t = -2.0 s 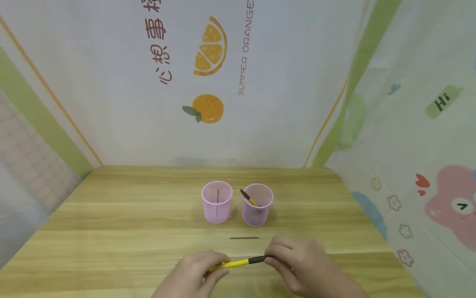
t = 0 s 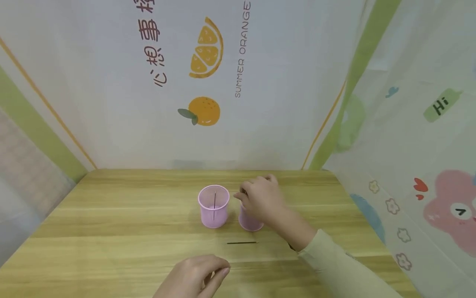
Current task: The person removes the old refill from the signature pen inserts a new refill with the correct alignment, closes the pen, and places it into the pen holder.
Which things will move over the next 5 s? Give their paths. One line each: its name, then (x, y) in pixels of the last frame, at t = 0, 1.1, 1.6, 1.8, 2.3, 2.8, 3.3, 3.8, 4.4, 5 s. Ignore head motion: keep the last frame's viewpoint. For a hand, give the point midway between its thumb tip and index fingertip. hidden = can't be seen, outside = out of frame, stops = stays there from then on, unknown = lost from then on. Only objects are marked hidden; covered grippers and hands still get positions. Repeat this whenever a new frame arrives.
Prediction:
yellow pen barrel: hidden (227, 274) (222, 278) (232, 278) (231, 279) (233, 276) (237, 274) (236, 276) (235, 277) (236, 282)
black pen grip section: (242, 192) (245, 272) (248, 276) (249, 278) (245, 280) (250, 275) (254, 274) (254, 276) (252, 277) (252, 282)
left hand: (227, 273) (228, 271) (231, 278) (232, 280) (230, 283) (233, 279) (235, 276) (237, 277) (235, 277) (235, 282)
right hand: (234, 196) (246, 268) (260, 279) (260, 280) (252, 280) (257, 277) (259, 276) (265, 271) (260, 279) (258, 283)

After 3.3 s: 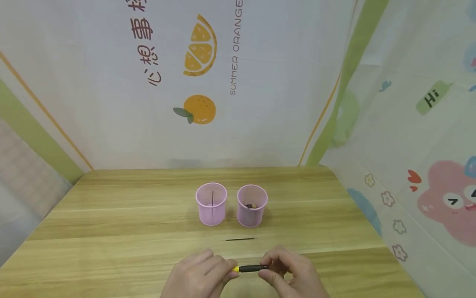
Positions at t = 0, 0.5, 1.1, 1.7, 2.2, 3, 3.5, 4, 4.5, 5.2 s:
yellow pen barrel: (234, 269) (234, 270) (233, 272) (233, 277) (231, 277) (216, 266) (212, 261) (213, 264) (219, 276) hidden
black pen grip section: (251, 268) (252, 270) (250, 272) (250, 276) (249, 278) (264, 266) (268, 260) stops
thin black pen refill: hidden hidden hidden hidden hidden (244, 265) (249, 257) stops
left hand: (233, 271) (234, 272) (233, 272) (233, 277) (231, 277) (215, 267) (213, 262) (216, 265) (215, 281) (214, 294)
right hand: (257, 271) (263, 266) (257, 274) (256, 278) (251, 283) (267, 271) (271, 265) stops

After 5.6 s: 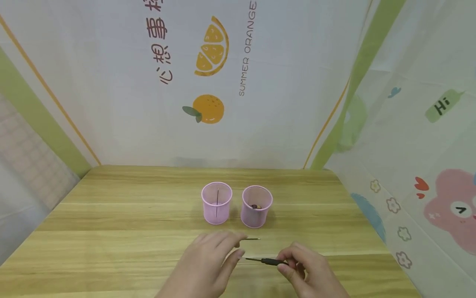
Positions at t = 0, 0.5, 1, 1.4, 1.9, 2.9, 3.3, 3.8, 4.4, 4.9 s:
black pen grip section: (272, 262) (273, 262) (279, 256) (284, 253) (283, 255) (275, 258) (278, 255) (288, 247) stops
thin black pen refill: (254, 259) (254, 259) (251, 249) (251, 246) (252, 248) (251, 252) (250, 248) (249, 246) (248, 253) (250, 246)
left hand: (241, 248) (246, 261) (230, 247) (227, 245) (229, 245) (232, 252) (224, 247) (224, 246) (226, 255) (225, 248)
right hand: (275, 267) (275, 267) (280, 261) (285, 258) (284, 260) (277, 264) (280, 260) (288, 254) (286, 257) (286, 257)

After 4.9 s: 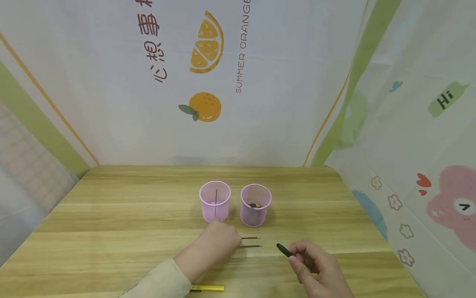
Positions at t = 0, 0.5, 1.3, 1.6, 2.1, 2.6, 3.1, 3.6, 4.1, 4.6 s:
black pen grip section: (284, 250) (284, 252) (283, 253) (282, 252) (279, 254) (278, 257) (277, 258) (276, 261) (275, 261) (275, 255)
thin black pen refill: (216, 203) (216, 203) (216, 203) (216, 203) (216, 203) (216, 203) (216, 203) (217, 211) (208, 197) (214, 223)
left hand: (224, 249) (223, 247) (231, 216) (210, 187) (209, 203) (207, 206) (210, 207) (214, 199) (214, 183) (235, 229)
right hand: (285, 258) (284, 259) (283, 259) (282, 258) (280, 261) (279, 265) (279, 265) (278, 267) (276, 268) (276, 263)

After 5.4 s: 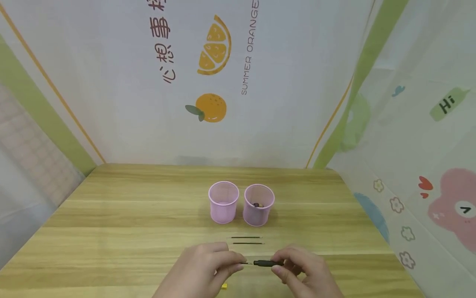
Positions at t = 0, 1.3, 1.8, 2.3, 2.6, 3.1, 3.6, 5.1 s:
yellow pen barrel: (224, 286) (224, 286) (224, 286) (229, 269) (232, 257) (226, 257) (239, 266) (240, 265)
black pen grip section: (266, 263) (253, 279) (263, 269) (264, 272) (263, 270) (264, 269) (260, 275) (256, 272)
thin black pen refill: (242, 263) hidden (247, 262) (248, 265) (247, 264) (248, 263) (246, 272) hidden
left hand: (242, 269) (258, 280) (221, 271) unknown
right hand: (269, 266) (254, 284) (263, 275) stops

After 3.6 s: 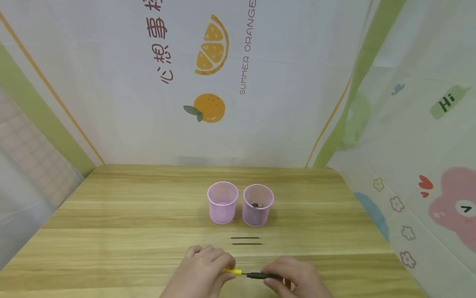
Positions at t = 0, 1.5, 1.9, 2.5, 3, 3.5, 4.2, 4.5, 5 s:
black pen grip section: (259, 276) (255, 273) (253, 273) (253, 275) (252, 274) (252, 278) (254, 274) (250, 274) (250, 271)

